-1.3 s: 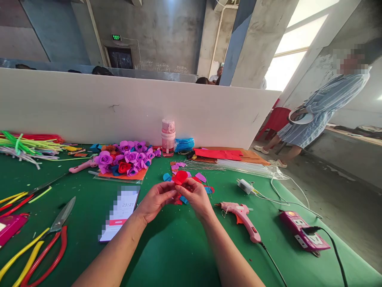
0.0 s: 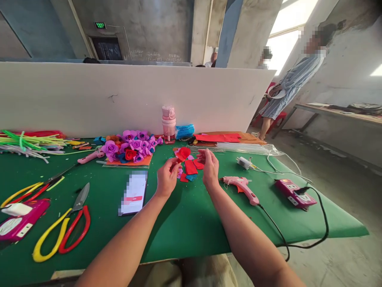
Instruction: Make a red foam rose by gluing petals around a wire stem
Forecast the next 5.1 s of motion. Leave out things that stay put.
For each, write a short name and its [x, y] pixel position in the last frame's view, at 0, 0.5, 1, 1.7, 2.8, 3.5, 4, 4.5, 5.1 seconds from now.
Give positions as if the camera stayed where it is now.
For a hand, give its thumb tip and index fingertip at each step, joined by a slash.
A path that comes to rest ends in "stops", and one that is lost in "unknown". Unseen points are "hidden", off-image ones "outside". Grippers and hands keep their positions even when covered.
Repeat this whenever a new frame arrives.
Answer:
red foam rose on wire stem: [183, 155] [175, 151] [175, 151] [177, 153] [181, 155] [187, 161] [187, 164] [187, 166] [185, 163]
left hand: [181, 163]/[180, 160] [176, 160]/[174, 158] [176, 160]/[175, 158] [177, 161]/[175, 159] [180, 163]/[181, 162] [180, 164]/[183, 162] [182, 166]/[185, 163] [182, 167]/[186, 165] [178, 164]/[182, 162]
right hand: [207, 148]/[199, 151] [192, 154]/[188, 153] [188, 157]/[185, 162] [182, 162]/[180, 166] [187, 159]/[185, 160] [193, 153]/[186, 153] [191, 154]/[187, 162] [191, 155]/[187, 164] [190, 156]/[185, 160]

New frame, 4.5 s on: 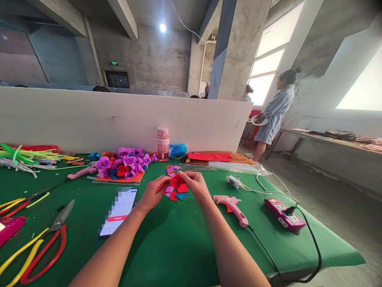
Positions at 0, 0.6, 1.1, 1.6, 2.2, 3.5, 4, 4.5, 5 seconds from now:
red foam rose on wire stem: [175, 182] [174, 179] [172, 176] [172, 175] [170, 177] [170, 185] [168, 175] stops
left hand: [171, 183]/[175, 182] [167, 180]/[172, 179] [164, 178]/[168, 177] [167, 180]/[170, 178] [165, 181]/[169, 179] [165, 182]/[173, 181] [166, 179]/[167, 178] [167, 178]/[167, 176] [166, 180]/[167, 180]
right hand: [178, 171]/[176, 180] [178, 172]/[174, 176] [178, 173]/[174, 175] [178, 172]/[175, 174] [175, 178]/[174, 176] [174, 179]/[173, 181] [180, 170]/[177, 172] [176, 173]/[172, 176] [174, 174]/[173, 179]

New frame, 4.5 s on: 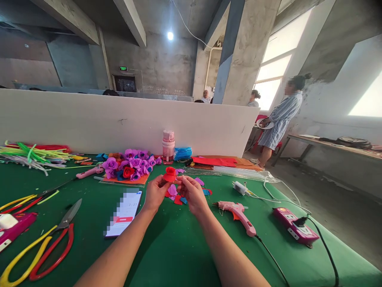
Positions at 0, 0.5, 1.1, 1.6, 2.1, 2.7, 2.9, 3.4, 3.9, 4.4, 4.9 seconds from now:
red foam rose on wire stem: [170, 175] [171, 178] [173, 180] [172, 182] [173, 182] [173, 179] [176, 184] [178, 186] [175, 183] [167, 175] [168, 175]
left hand: [173, 181]/[172, 179] [172, 183]/[172, 183] [172, 185]/[172, 186] [170, 185]/[172, 184] [171, 185]/[173, 183] [171, 186]/[175, 184] [172, 187]/[176, 189] [172, 188]/[178, 189] [172, 187]/[177, 186] [173, 181]/[173, 180] [175, 183]/[177, 182]
right hand: [182, 176]/[178, 179] [180, 177]/[179, 182] [180, 178]/[181, 188] [186, 174]/[184, 179] [186, 175]/[186, 180] [184, 175]/[179, 178] [184, 174]/[176, 181] [183, 176]/[177, 181] [182, 177]/[181, 181] [181, 178]/[180, 181] [178, 180]/[177, 179]

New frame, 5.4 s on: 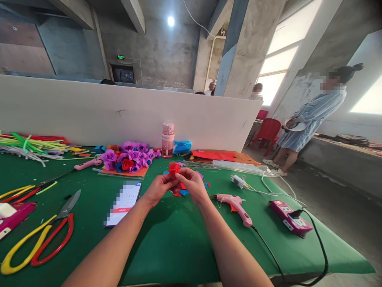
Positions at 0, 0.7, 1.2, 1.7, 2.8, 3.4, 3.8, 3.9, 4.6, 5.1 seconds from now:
left hand: [180, 180]/[182, 181] [179, 178]/[180, 179] [180, 178]/[180, 181] [180, 178]/[181, 180] [171, 175]/[173, 174] [172, 176]/[174, 176] [173, 177]/[176, 177] stops
right hand: [175, 173]/[176, 174] [182, 169]/[180, 170] [182, 171]/[177, 170] [182, 172]/[177, 171] [178, 173]/[179, 173] [178, 175]/[179, 175] [181, 173]/[179, 175] [179, 173]/[179, 176] [176, 176]/[179, 180] [175, 177]/[176, 181]

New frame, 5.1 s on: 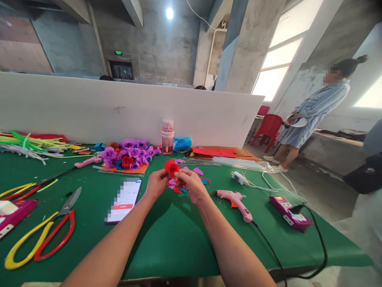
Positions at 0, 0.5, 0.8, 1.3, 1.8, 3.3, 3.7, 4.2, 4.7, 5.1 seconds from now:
red foam rose on wire stem: [172, 168] [171, 168] [171, 168] [165, 165] [169, 166] [171, 167] [168, 166] [171, 168] [171, 169] [173, 170]
left hand: [173, 175]/[175, 176] [173, 174]/[174, 173] [175, 174]/[176, 172] [174, 171]/[176, 171] [177, 175]/[179, 175] [178, 177]/[180, 178] [176, 174]/[178, 176] [179, 177]/[181, 179] [178, 177]/[180, 180] [177, 180]/[178, 184]
right hand: [175, 174]/[176, 178] [178, 170]/[179, 177] [181, 166]/[180, 170] [186, 163]/[188, 174] [180, 165]/[181, 172] [175, 172]/[177, 172] [181, 166]/[179, 170] [173, 171]/[174, 174] [173, 170]/[174, 169] [180, 167]/[181, 162]

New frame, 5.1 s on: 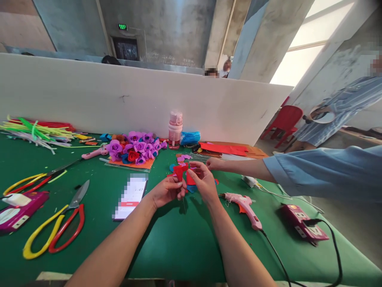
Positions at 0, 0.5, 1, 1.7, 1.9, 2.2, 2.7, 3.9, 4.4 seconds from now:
left hand: [185, 184]/[186, 187] [185, 175]/[183, 178] [183, 185]/[183, 188] [185, 188]/[185, 192] [184, 187]/[185, 191] [184, 187]/[184, 190] [185, 184]/[183, 188] stops
right hand: [189, 170]/[189, 164] [193, 166]/[192, 164] [185, 171]/[186, 170] [186, 172]/[185, 175] [187, 171]/[185, 174] [186, 174]/[185, 174] [189, 172]/[188, 166] [187, 180]/[183, 177] [186, 177]/[183, 178]

